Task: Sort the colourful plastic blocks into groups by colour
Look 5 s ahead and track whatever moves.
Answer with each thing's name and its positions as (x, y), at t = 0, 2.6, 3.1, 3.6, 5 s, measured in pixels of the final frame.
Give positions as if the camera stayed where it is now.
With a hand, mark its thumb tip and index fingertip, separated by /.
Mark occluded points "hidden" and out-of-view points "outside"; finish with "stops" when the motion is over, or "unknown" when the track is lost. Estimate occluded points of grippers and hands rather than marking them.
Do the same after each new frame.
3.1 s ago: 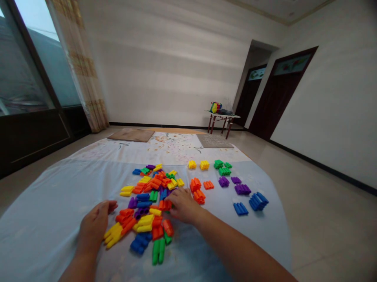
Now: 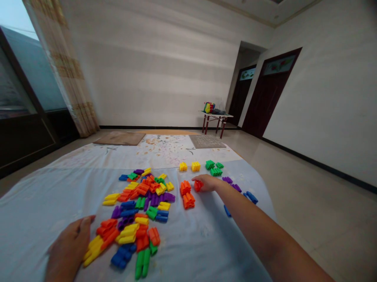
yellow plastic block: hidden (180, 213) (184, 164) stops
right hand: (199, 191)/(192, 181) (182, 223)/(175, 206) (188, 166)/(183, 160) (187, 166)/(181, 159) (141, 205)/(135, 199)

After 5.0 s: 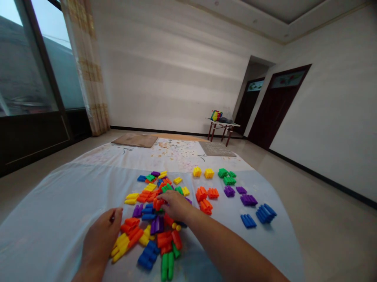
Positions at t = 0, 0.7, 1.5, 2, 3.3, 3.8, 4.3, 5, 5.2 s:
orange three-tube block: (158, 204) (195, 230) (196, 239) stops
right hand: (163, 206)/(157, 199) (201, 233)/(194, 218) (214, 216)/(204, 203) (215, 217)/(206, 207) (222, 209)/(215, 202) (223, 212)/(216, 205) (224, 213)/(217, 206) (203, 218)/(195, 213) (195, 247)/(189, 227)

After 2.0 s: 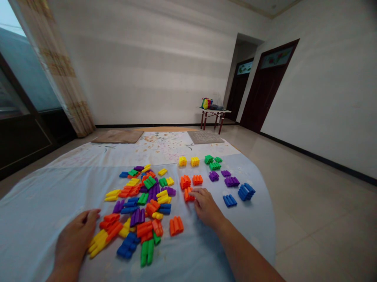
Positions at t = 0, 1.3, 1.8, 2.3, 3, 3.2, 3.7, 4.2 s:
orange three-tube block: (176, 226) (176, 226) (176, 226) (176, 226) (176, 226) (177, 224) (180, 214) (191, 190)
right hand: (197, 203)/(187, 195) (204, 195)/(197, 189) (206, 197)/(199, 192) (207, 198)/(200, 193) (181, 206)/(172, 203) (174, 234)/(169, 217) (183, 221)/(176, 205) (192, 196)/(186, 185)

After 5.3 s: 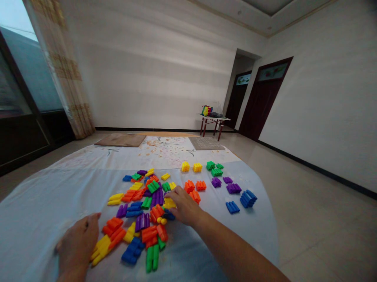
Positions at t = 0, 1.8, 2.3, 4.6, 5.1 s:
yellow plastic block: (169, 202) (187, 176) stops
orange three-tube block: (157, 213) (157, 213) (157, 213) (198, 215) (197, 216)
right hand: (172, 209)/(164, 198) (191, 178)/(184, 173) (165, 205)/(159, 202) (201, 221)/(194, 211) (192, 222)/(186, 214)

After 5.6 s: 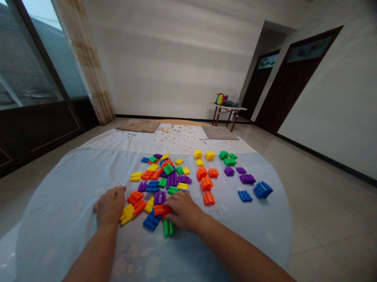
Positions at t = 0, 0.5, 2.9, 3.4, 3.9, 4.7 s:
orange two-tube block: (163, 210) (175, 210) (217, 185) stops
orange two-tube block: hidden hidden (177, 208) (190, 214) (198, 203) (223, 184)
right hand: (165, 220)/(163, 208) (183, 213)/(176, 205) (179, 212)/(175, 206) (193, 217)/(186, 213) (197, 210)/(195, 191) (224, 187)/(215, 177)

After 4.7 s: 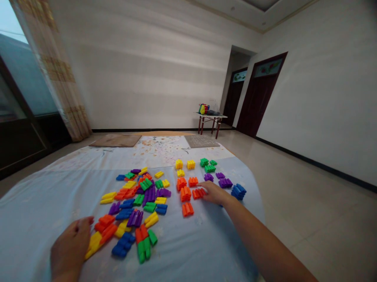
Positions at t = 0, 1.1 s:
right hand: (204, 196)/(195, 187) (147, 261)/(143, 238)

